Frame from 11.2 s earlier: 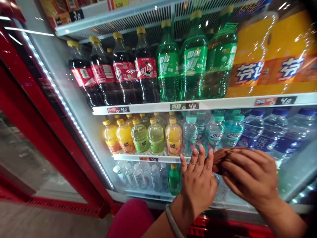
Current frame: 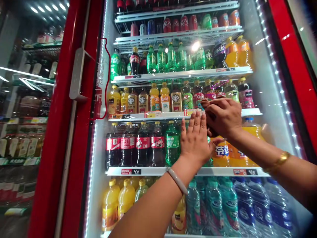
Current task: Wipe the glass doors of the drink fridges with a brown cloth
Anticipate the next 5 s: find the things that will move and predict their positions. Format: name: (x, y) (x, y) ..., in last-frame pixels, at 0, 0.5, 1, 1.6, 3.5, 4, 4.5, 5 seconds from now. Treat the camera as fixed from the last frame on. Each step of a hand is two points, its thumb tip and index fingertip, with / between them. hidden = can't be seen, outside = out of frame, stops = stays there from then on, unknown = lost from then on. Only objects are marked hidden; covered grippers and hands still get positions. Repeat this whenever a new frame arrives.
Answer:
brown cloth: (211, 111) (195, 115) (182, 120) (178, 137) hidden hidden hidden (125, 66)
left hand: (222, 140)/(202, 113) (202, 134)/(184, 111) (181, 138)/(168, 116) (174, 139)/(164, 122) (154, 121)/(154, 108) (145, 100)/(145, 89) (132, 75)/(131, 71) (118, 63)/(120, 63)
right hand: (205, 115)/(207, 114) (192, 118)/(193, 117) (179, 116)/(178, 113) (173, 137)/(173, 134) unknown

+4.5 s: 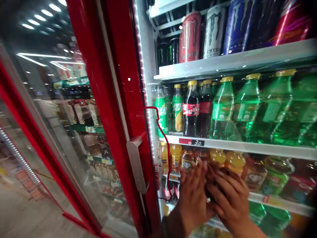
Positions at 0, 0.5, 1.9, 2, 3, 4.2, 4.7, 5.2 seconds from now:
brown cloth: hidden (202, 168) outside outside outside hidden hidden hidden
left hand: (219, 200)/(205, 165) (206, 197)/(190, 156) outside/(314, 146) outside outside unknown

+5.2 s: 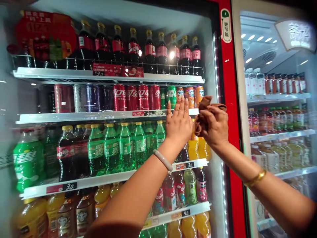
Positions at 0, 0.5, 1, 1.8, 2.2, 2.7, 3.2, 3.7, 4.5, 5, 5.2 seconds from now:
brown cloth: (206, 112) (205, 106) (188, 106) (181, 93) (167, 88) (161, 92) (144, 94) (142, 96) (129, 92) (113, 97) (90, 109)
left hand: (189, 116)/(188, 98) (190, 118)/(187, 100) (179, 114)/(178, 97) (151, 107)/(150, 90) (144, 105)/(144, 86) (132, 104)/(131, 86) (116, 107)/(115, 89) (115, 111)/(115, 92) (112, 113)/(113, 94) (88, 113)/(91, 94) (81, 116)/(83, 97)
right hand: (199, 119)/(200, 109) (197, 119)/(196, 111) (186, 117)/(183, 110) (173, 102)/(176, 92) (162, 91)/(164, 86) (156, 96)/(160, 92) (139, 97)/(142, 92) (136, 99)/(139, 94) (123, 93)/(129, 89) (106, 97)/(113, 96) (84, 112)/(84, 106)

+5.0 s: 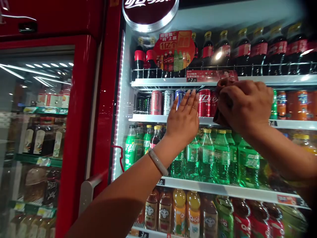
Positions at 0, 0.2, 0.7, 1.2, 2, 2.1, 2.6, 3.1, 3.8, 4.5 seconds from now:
brown cloth: (224, 98) (200, 109) (196, 108) (188, 100) (150, 108) (150, 93) (150, 97) (131, 93) (109, 72) (110, 122)
left hand: (197, 114)/(199, 95) (190, 115)/(190, 98) (187, 119)/(188, 100) (170, 113)/(175, 96) (143, 109)/(143, 93) (142, 109)/(142, 93) (140, 110)/(140, 94) (120, 104)/(124, 89) (111, 96)/(114, 83) (105, 132)/(105, 113)
right hand: (217, 98)/(220, 97) (194, 112)/(192, 106) (190, 106)/(190, 102) (185, 97)/(185, 95) (146, 104)/(146, 100) (146, 90)/(149, 88) (145, 94)/(147, 92) (125, 89)/(126, 85) (103, 69)/(108, 66) (103, 125)/(105, 119)

